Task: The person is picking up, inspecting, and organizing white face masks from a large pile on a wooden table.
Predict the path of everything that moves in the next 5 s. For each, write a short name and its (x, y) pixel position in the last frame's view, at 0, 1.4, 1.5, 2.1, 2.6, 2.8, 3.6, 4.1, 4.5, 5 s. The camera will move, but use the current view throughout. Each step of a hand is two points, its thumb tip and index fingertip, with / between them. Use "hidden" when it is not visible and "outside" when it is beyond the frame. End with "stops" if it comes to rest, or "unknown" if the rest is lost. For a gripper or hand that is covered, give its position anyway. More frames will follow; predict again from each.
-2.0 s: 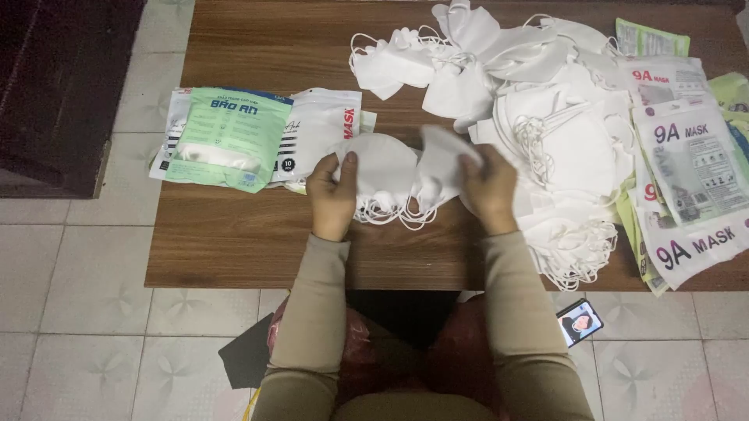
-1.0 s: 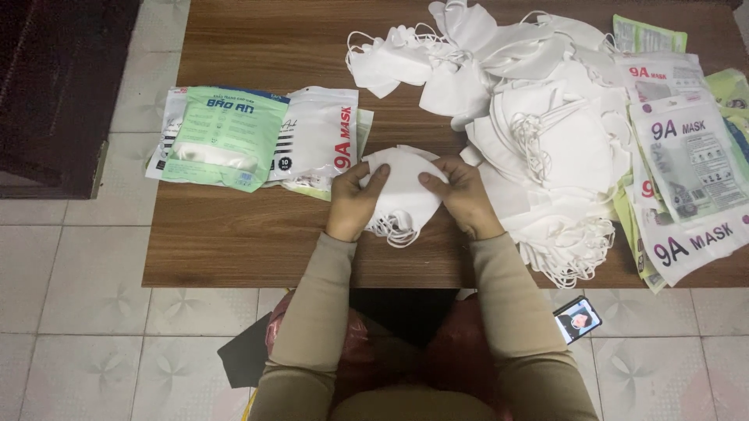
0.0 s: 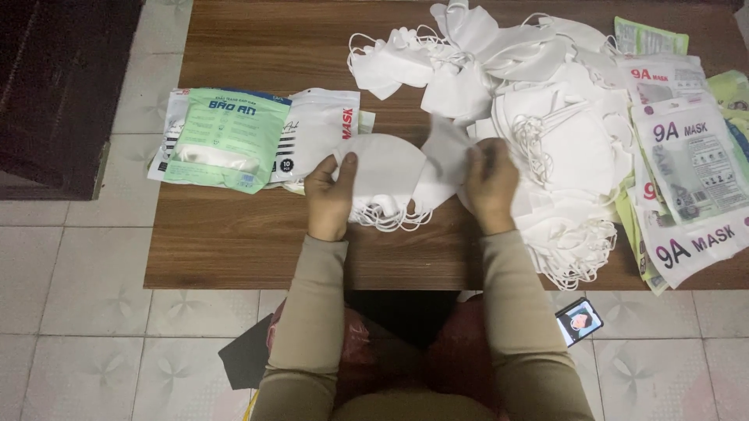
stack of white face masks: (382, 172) (357, 157) (360, 159) (417, 189) (415, 186) (420, 184) (417, 185) (357, 151) (362, 156) (396, 177)
small bunch of white face masks: (433, 187) (433, 187) (420, 180) (521, 127) (456, 162) (447, 167) (423, 181) (412, 187) (415, 185) hidden
left hand: (352, 154)/(357, 155) (316, 141)/(324, 139) (320, 144)/(328, 142) (400, 165)/(399, 163) (399, 166)/(403, 174) (396, 166)/(401, 170) (388, 159)/(397, 162) (323, 145)/(326, 140) (328, 146)/(330, 141) (362, 162)/(362, 142)
right hand: (475, 148)/(480, 147) (434, 185)/(448, 165) (432, 184)/(447, 165) (546, 140)/(554, 137) (467, 165)/(465, 158) (457, 163)/(457, 160) (438, 171)/(442, 166) (418, 172)/(428, 157) (407, 196)/(419, 170) (452, 176)/(456, 156)

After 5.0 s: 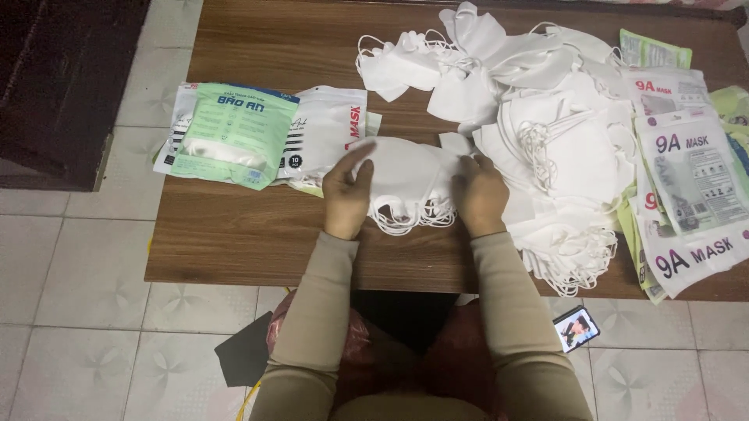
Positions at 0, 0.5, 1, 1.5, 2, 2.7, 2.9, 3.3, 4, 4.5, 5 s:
stack of white face masks: (404, 178) (397, 177) (419, 191) (402, 185) (414, 194) (386, 171) (386, 170) (388, 173) (426, 182) (427, 179) (395, 166)
left hand: (371, 162)/(372, 142) (369, 164)/(374, 151) (385, 157)/(399, 164) (386, 163)/(392, 166) (399, 169)/(400, 165) (351, 154)/(350, 139) (348, 153)/(349, 140) (354, 155)/(358, 141) (395, 156)/(405, 160) (392, 161)/(403, 170) (364, 148)/(372, 146)
right hand: (457, 179)/(462, 160) (487, 161)/(494, 151) (452, 179)/(457, 165) (480, 166)/(485, 162) (442, 171)/(440, 171) (430, 188)/(451, 158) (431, 188)/(446, 169) (471, 154)/(484, 141) (454, 177)/(458, 164) (455, 181)/(457, 164) (420, 195)/(428, 166)

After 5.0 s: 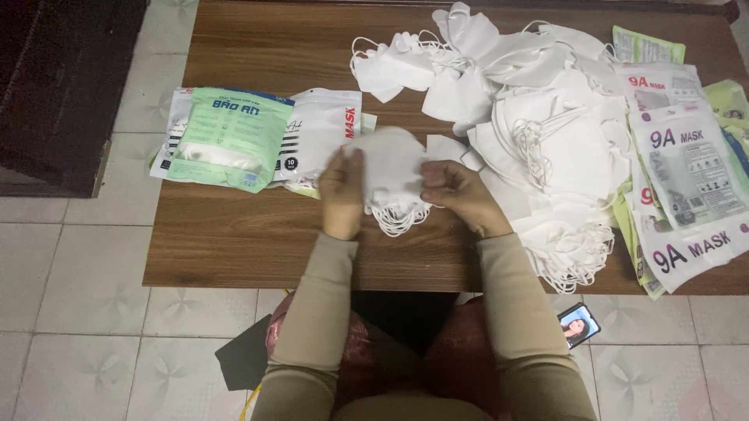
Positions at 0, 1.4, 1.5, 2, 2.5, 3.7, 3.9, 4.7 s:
stack of white face masks: (389, 167) (403, 175) (412, 180) (394, 174) (368, 158) (409, 176) (390, 175) (377, 164)
left hand: (358, 150)/(366, 148) (365, 155)/(370, 150) (369, 156)/(374, 152) (371, 156)/(375, 149) (336, 149)/(342, 140) (377, 158)/(385, 154) (365, 156)/(372, 152) (347, 151)/(347, 140)
right hand: (415, 195)/(422, 167) (456, 162)/(460, 159) (447, 166)/(449, 163) (437, 165)/(439, 158) (443, 182)/(456, 154) (440, 162)/(440, 160) (469, 149)/(467, 146) (436, 181)/(450, 164)

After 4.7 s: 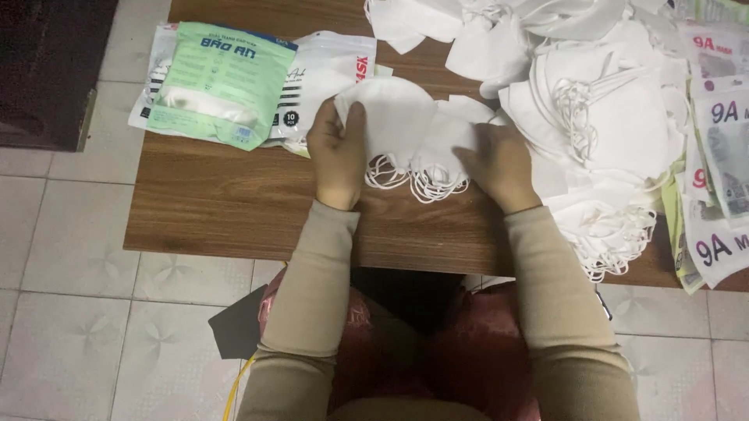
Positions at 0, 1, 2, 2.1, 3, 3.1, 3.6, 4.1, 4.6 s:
stack of white face masks: (390, 122) (421, 139) (427, 141) (422, 141) (395, 126) (388, 122) (380, 123) (429, 149) (400, 126)
small bunch of white face masks: (448, 146) (455, 133) hidden hidden (453, 146) (450, 147) (466, 125) (461, 136) (458, 145)
left hand: (355, 103)/(356, 90) (386, 110)/(387, 100) (390, 113)/(393, 107) (391, 114)/(393, 106) (367, 113)/(374, 95) (361, 109)/(366, 91) (363, 106)/(368, 93) (428, 137)/(427, 123) (376, 114)/(383, 98)
right hand: (455, 148)/(472, 129) (481, 131)/(493, 119) (474, 123)/(479, 120) (461, 125)/(467, 124) (453, 150)/(471, 121) (451, 154)/(472, 120) (486, 121)/(494, 117) (443, 136)/(451, 131) (458, 150)/(476, 127)

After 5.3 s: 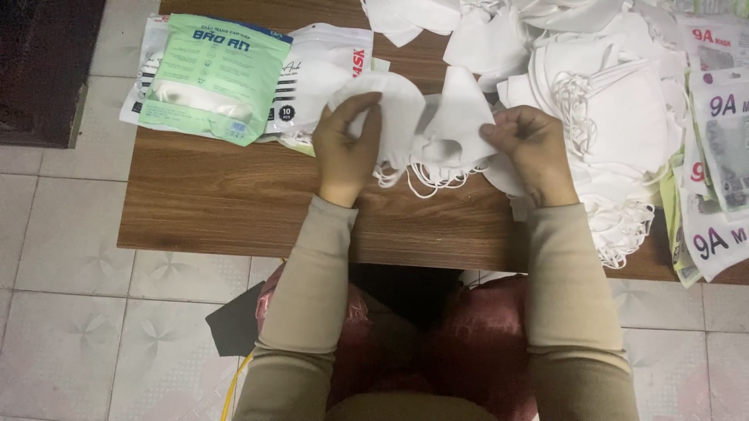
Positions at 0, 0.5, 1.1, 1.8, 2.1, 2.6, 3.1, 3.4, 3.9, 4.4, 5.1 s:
stack of white face masks: (389, 119) (421, 139) (405, 123) (380, 111) (421, 135) (441, 141) (443, 130) (436, 134) (383, 99) (383, 108) (425, 129)
small bunch of white face masks: (456, 123) hidden hidden (477, 107) (475, 123) (506, 91) (487, 107) (473, 119) (445, 144) stops
left hand: (375, 111)/(380, 97) (423, 128)/(420, 107) (384, 114)/(391, 96) (357, 103)/(363, 89) (413, 107)/(417, 104) (425, 118)/(424, 115) (426, 103)/(433, 125) (419, 109)/(422, 116) (342, 92)/(357, 85) (355, 96)/(365, 87) (403, 98)/(410, 93)
right hand: (478, 127)/(487, 122) (448, 142)/(457, 132) (463, 131)/(465, 120) (495, 115)/(516, 96) (488, 135)/(492, 112) (527, 99)/(531, 96) (483, 121)/(484, 107) (458, 125)/(460, 117) (454, 145)/(473, 113) (507, 111)/(515, 100) (441, 121)/(446, 115)

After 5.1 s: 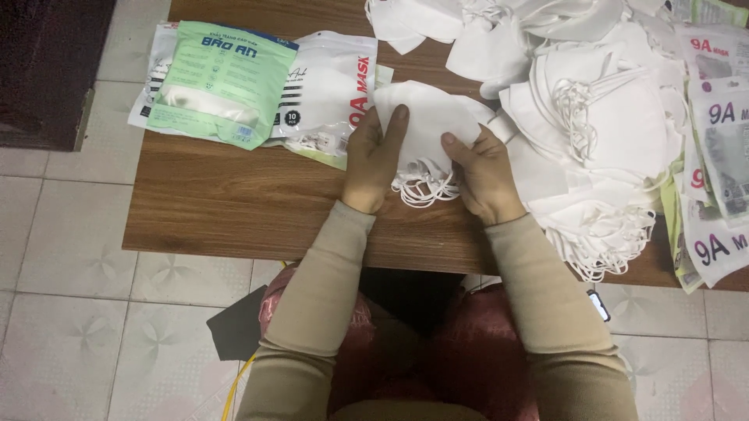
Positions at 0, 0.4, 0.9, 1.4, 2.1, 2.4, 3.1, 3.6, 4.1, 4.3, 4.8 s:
stack of white face masks: (427, 134) (396, 121) (385, 115) (427, 143) (389, 120) (385, 120) (424, 146) (389, 122) (392, 125) (425, 144) (407, 133)
left hand: (406, 104)/(412, 100) (369, 108)/(372, 94) (355, 101)/(362, 92) (401, 118)/(405, 102) (355, 100)/(354, 85) (356, 100)/(360, 91) (410, 121)/(410, 111) (361, 104)/(344, 77) (375, 111)/(374, 97) (400, 116)/(399, 104) (388, 116)/(382, 98)
right hand: (442, 127)/(447, 120) (465, 139)/(489, 110) (488, 123)/(492, 116) (464, 127)/(467, 126) (458, 151)/(478, 116) (489, 119)/(492, 114) (454, 128)/(457, 129) (454, 154)/(475, 121) (483, 126)/(484, 123) (463, 132)/(467, 129) (463, 127)/(469, 124)

